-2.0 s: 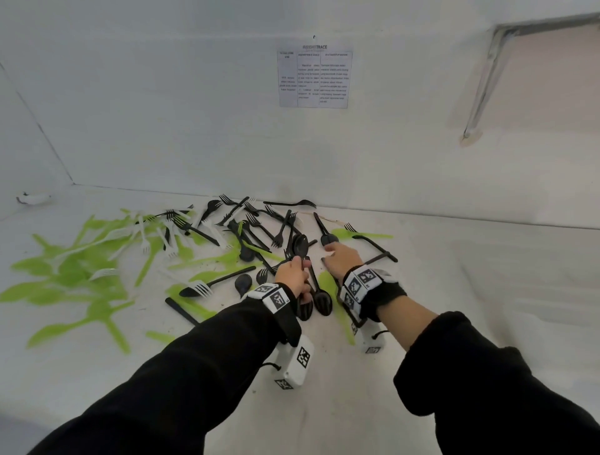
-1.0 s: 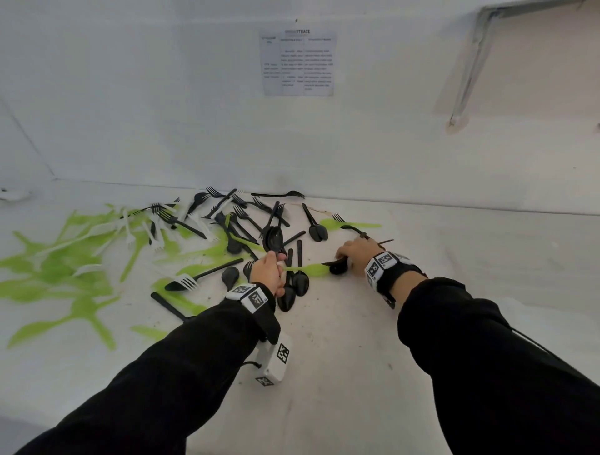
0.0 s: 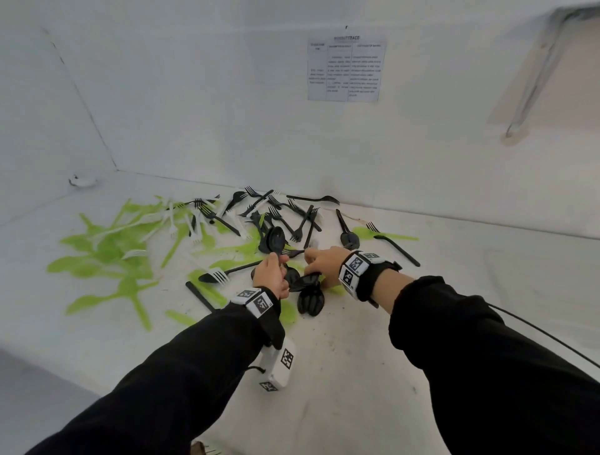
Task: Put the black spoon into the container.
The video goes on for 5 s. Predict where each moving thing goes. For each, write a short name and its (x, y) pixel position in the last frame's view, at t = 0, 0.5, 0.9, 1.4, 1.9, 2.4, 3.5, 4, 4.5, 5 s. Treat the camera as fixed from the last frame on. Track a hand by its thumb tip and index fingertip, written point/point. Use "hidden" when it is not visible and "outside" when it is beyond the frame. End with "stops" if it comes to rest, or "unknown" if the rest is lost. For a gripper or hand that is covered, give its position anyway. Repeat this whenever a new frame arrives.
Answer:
stack of black plastic spoons: (277, 255) (281, 256) (284, 253) (291, 255) (279, 259) (284, 258) (287, 260) (296, 259) (295, 253) (310, 250)
handful of black plastic spoons: (308, 289) (322, 227) (316, 214) (307, 247) (318, 243) (315, 240) (321, 242) (311, 236) (310, 241) (327, 245)
left hand: (273, 255)/(288, 259) (276, 255)/(292, 260) (280, 250)/(296, 255) (299, 241)/(302, 250) (283, 244)/(285, 255) (293, 250)/(293, 257) (302, 258)/(300, 258) (312, 255)/(309, 259) (300, 250)/(304, 250) (313, 248)/(323, 254)
right hand: (322, 285)/(305, 274) (309, 242)/(319, 229) (310, 226)/(314, 236) (292, 255)/(292, 257) (311, 245)/(309, 254) (308, 244)/(314, 257) (319, 246)/(317, 253) (306, 240)/(307, 247) (300, 241)/(307, 244) (315, 239)/(317, 247)

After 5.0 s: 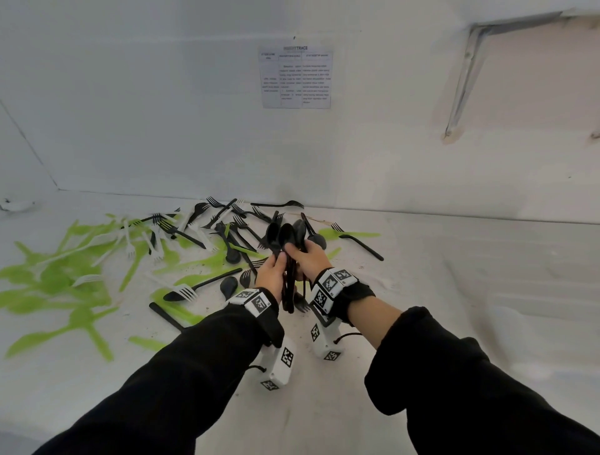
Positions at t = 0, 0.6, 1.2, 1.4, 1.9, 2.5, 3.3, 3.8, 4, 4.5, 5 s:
stack of black plastic spoons: (278, 255) (298, 264) (288, 268) (272, 262) (233, 260) (229, 265) (255, 243) (251, 243) (250, 244) (248, 246) (246, 248)
handful of black plastic spoons: (293, 249) (309, 250) (298, 250) (278, 247) (248, 250) hidden hidden hidden hidden hidden hidden
black plastic spoon: (312, 233) (312, 233) (312, 233) (312, 233) (312, 233) (312, 233) (312, 233) (312, 233) (312, 233) (286, 256) (280, 255)
green plastic spoon: (343, 234) (343, 234) (343, 234) (343, 234) (343, 234) (343, 234) (343, 234) (343, 234) (344, 235) (309, 225) (320, 237)
left hand: (282, 254)/(291, 258) (290, 260)/(299, 260) (282, 260)/(292, 257) (266, 258)/(281, 258) (241, 254)/(242, 261) (231, 256)/(247, 261) (252, 238)/(265, 240) (257, 234)/(260, 236) (256, 235)/(258, 236) stops
right hand: (282, 244)/(285, 252) (294, 254)/(298, 253) (281, 256)/(285, 256) (268, 251)/(269, 256) (252, 257)/(240, 264) (231, 260)/(235, 251) (256, 237)/(257, 231) (311, 233)/(308, 229) (311, 232)/(294, 229) (292, 240)/(285, 242) (285, 248)/(281, 249)

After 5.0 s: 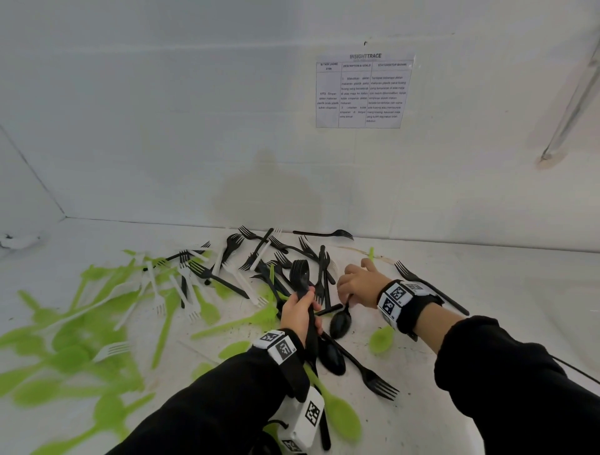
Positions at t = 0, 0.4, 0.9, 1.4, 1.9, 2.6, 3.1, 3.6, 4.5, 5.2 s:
stack of black plastic spoons: (306, 305) (287, 301) (285, 305) (282, 313) (282, 314) (293, 315) (269, 318) (251, 329) (219, 326) (195, 334)
black plastic spoon: (345, 311) (330, 277) (287, 301) (280, 318) (295, 313) hidden hidden hidden hidden hidden
black plastic spoon: (328, 354) (328, 354) (328, 354) (328, 354) (328, 354) (328, 354) (328, 354) (319, 326) (300, 276) (292, 305)
black plastic spoon: hidden hidden hidden hidden hidden hidden (295, 386) (295, 386) (295, 386) (279, 363)
left hand: (312, 292)/(317, 292) (289, 288)/(292, 290) (286, 299)/(293, 297) (283, 305)/(288, 305) (286, 303)/(291, 302) (295, 300)/(312, 306) (272, 299)/(274, 312) (255, 309)/(258, 322) (225, 305)/(226, 317) (203, 314)/(202, 326)
right hand: (347, 299)/(341, 299) (345, 266)/(340, 267) (297, 306)/(293, 295) (292, 316)/(287, 307) (299, 308)/(300, 302) (297, 316)/(297, 305) (324, 337)/(309, 337) (324, 326)/(320, 320) (293, 288)/(304, 295) (284, 330)/(297, 324)

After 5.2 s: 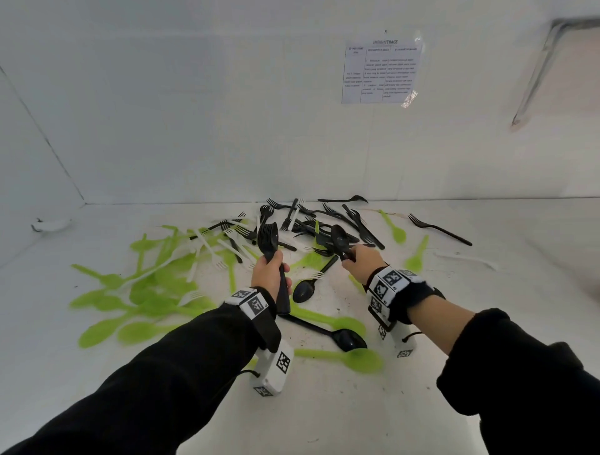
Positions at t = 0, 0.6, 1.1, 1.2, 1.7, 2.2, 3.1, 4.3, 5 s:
stack of black plastic spoons: (276, 266) (284, 275) (289, 274) (291, 273) (313, 267) (324, 263) (282, 264) (303, 264) (310, 261)
black plastic spoon: (343, 244) (334, 258) (343, 260) (345, 256) (347, 238) (339, 246) hidden hidden hidden
black plastic spoon: (343, 285) (331, 270) (348, 281) (349, 280) (351, 287) stops
black plastic spoon: (334, 335) (334, 335) (334, 335) (334, 335) (334, 335) (334, 335) (314, 324) (312, 236) hidden
left hand: (279, 251)/(282, 259) (288, 260)/(291, 268) (293, 259)/(295, 268) (294, 257)/(296, 266) (318, 252)/(321, 262) (328, 246)/(331, 251) (285, 248)/(288, 256) (301, 245)/(313, 257) (317, 252)/(317, 253)
right hand: (345, 259)/(350, 257) (340, 274)/(343, 276) (352, 271)/(356, 272) (353, 265)/(358, 271) (335, 245)/(339, 249) (329, 250)/(328, 253) (312, 325)/(312, 311) (333, 254)/(312, 240) (326, 265)/(325, 261)

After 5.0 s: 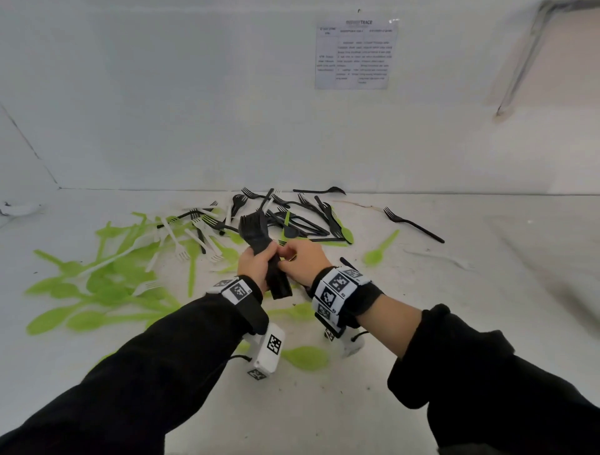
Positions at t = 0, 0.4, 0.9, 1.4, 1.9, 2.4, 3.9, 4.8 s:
stack of black plastic spoons: (267, 254) (258, 255) (241, 258) (228, 251) (226, 259) (230, 262) (261, 259) (293, 273)
black plastic spoon: (304, 283) (304, 283) (304, 283) (273, 263) (269, 265) (276, 232) (283, 208) (299, 211)
left hand: (275, 246)/(275, 247) (266, 244)/(265, 248) (247, 247)/(246, 249) (233, 240)/(231, 241) (232, 247)/(229, 250) (235, 251)/(234, 253) (267, 242)/(267, 250) (302, 254)/(302, 264)
right hand: (281, 259)/(282, 256) (301, 277)/(309, 266) (301, 266)/(278, 264) (282, 266)/(275, 263) (278, 273)/(270, 261) (282, 237)/(284, 237) (291, 212)/(282, 211) (293, 228)/(295, 213)

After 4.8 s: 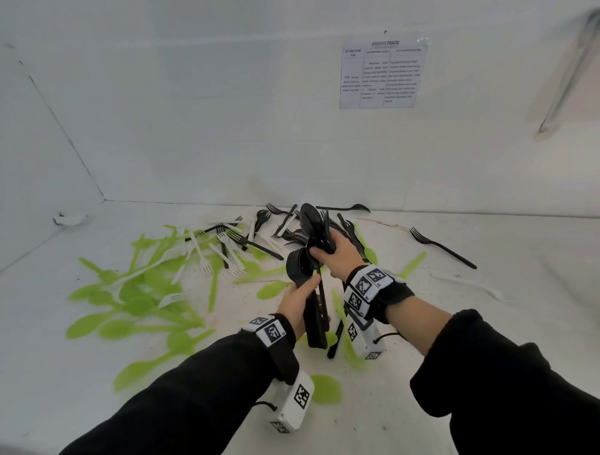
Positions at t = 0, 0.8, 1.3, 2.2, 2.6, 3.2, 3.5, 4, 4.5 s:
stack of black plastic spoons: (309, 296) (311, 296) (299, 306) (311, 324) (323, 321) (419, 293) (489, 289) (551, 281) outside
black plastic spoon: (317, 235) (327, 271) (321, 301) (329, 316) (339, 301) hidden hidden hidden hidden
left hand: (320, 276)/(319, 286) (318, 282)/(320, 280) (304, 301)/(303, 294) (319, 316)/(316, 306) (333, 318)/(331, 306) (440, 306)/(424, 278) (503, 298)/(485, 272) (553, 301)/(552, 310) outside
right hand: (311, 248)/(315, 233) (322, 280)/(320, 269) (312, 306)/(314, 303) (321, 322)/(321, 315) (333, 307)/(326, 294) (410, 273)/(413, 272) (478, 276)/(503, 243) (560, 272)/(566, 243) outside

